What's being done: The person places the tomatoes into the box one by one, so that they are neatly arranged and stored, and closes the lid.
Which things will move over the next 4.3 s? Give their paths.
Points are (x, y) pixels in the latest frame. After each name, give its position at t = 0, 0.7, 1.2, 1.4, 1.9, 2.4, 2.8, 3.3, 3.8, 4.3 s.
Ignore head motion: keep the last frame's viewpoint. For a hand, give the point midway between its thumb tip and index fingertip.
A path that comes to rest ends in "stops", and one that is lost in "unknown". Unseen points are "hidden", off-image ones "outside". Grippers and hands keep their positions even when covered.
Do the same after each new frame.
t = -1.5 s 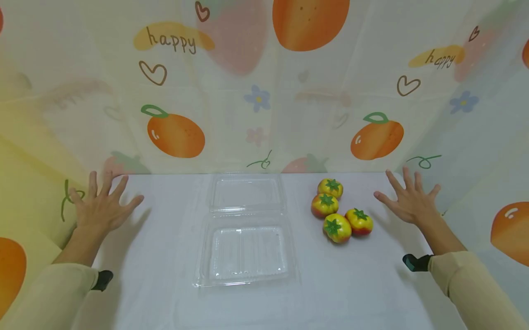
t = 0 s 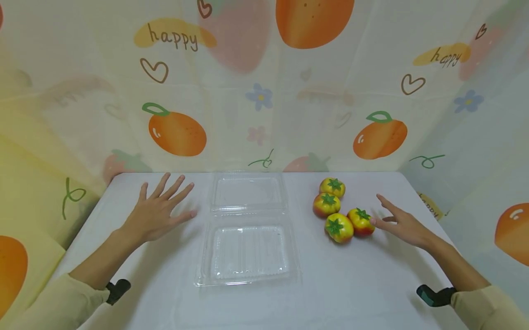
yellow-red tomato: (361, 222) (361, 222) (362, 221) (362, 221) (364, 216) (366, 209) (366, 206) (352, 195) (312, 201) (279, 211)
left hand: (190, 199) (206, 218) stops
right hand: (367, 207) (357, 218) (356, 218) (356, 218) (360, 214) (360, 208) (360, 204) (346, 193) (306, 200) (272, 211)

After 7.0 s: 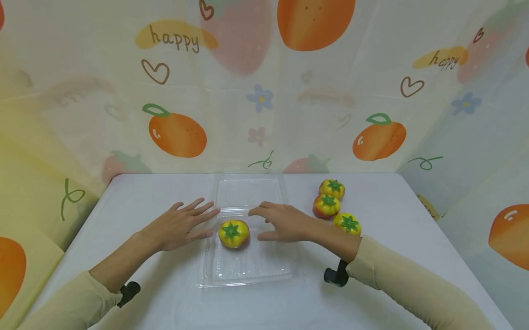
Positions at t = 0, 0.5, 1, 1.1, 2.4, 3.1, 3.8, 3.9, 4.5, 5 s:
yellow-red tomato: (347, 225) (347, 225) (347, 225) (347, 225) (346, 227) (345, 224) (311, 208) (303, 211) (263, 241) (247, 251)
right hand: (248, 227) (303, 211) (337, 215) (338, 216) (341, 224) (340, 220) (307, 208) (298, 210) (257, 240) (241, 250)

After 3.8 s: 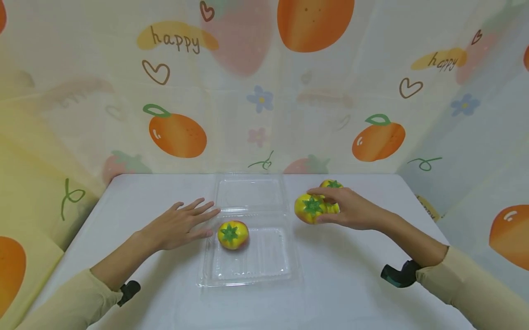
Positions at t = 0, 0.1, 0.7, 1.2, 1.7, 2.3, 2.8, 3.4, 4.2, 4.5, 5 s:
yellow-red tomato: (311, 208) (302, 211) (263, 241) (247, 250) (238, 260) (229, 264) stops
right hand: (306, 208) (298, 210) (257, 240) (241, 250) (232, 258) (223, 261) (221, 260) (256, 239) (319, 198) (323, 201) (325, 204)

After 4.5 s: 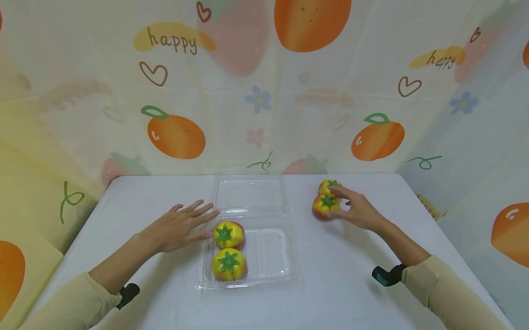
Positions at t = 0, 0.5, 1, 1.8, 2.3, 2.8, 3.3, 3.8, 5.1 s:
yellow-red tomato: (326, 207) (327, 207) (324, 207) (323, 209) (321, 207) (309, 205) (293, 211) (279, 221) (271, 235)
right hand: (323, 201) (325, 204) (323, 206) (321, 208) (318, 206) (306, 205) (290, 210) (276, 220) (268, 234)

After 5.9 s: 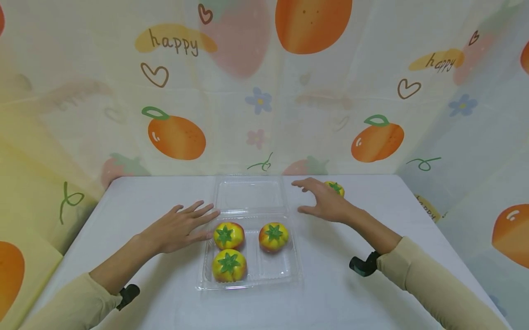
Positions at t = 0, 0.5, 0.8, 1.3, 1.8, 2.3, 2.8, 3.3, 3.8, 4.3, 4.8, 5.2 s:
yellow-red tomato: (335, 190) (335, 190) (335, 190) (331, 192) (331, 193) (330, 195) (319, 195) (296, 210) (283, 228) (278, 247) (280, 257) (279, 260)
right hand: (290, 197) (320, 182) (327, 186) (328, 190) (329, 191) (328, 193) (316, 194) (294, 208) (280, 224) (274, 243) (277, 253) (276, 256)

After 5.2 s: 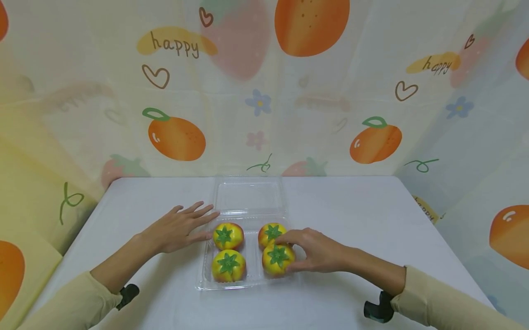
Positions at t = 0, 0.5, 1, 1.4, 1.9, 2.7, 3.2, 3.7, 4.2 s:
clear plastic clamshell box: (250, 235) (250, 235) (250, 235) (250, 235) (249, 233) (250, 224) (251, 222) (255, 219) (258, 223)
right hand: (275, 256) (275, 259) (279, 218) (285, 191) (280, 187) (284, 176) (288, 179) (292, 182) (298, 193)

